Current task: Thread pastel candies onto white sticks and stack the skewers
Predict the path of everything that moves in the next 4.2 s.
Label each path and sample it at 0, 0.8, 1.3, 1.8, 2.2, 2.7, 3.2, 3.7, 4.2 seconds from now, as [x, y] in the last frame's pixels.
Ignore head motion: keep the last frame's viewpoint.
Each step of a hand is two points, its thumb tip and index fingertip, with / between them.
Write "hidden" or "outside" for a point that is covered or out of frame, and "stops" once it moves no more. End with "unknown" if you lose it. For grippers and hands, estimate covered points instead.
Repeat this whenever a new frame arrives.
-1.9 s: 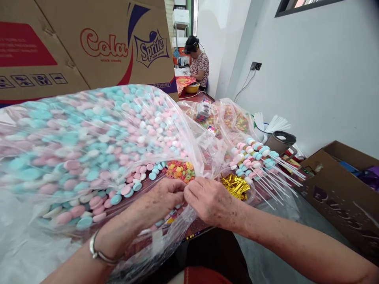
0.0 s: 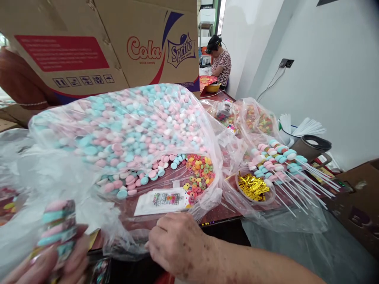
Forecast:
small clear printed wrapper: [162, 200] [162, 200] [165, 199] [183, 184] [193, 191] [204, 186] [210, 181] [198, 182] [182, 186]
pastel candy skewer on white stick: [288, 153] [288, 153] [288, 153] [288, 153] [288, 153] [288, 153] [288, 153] [292, 153] [227, 175]
right hand: [147, 243]/[157, 250] [173, 238]/[179, 248] [180, 224]/[180, 233] [199, 182]/[196, 181] [206, 185]/[202, 190] [205, 184]/[205, 189] [224, 174]/[223, 176] [306, 162]/[304, 165] [258, 178]/[247, 172]

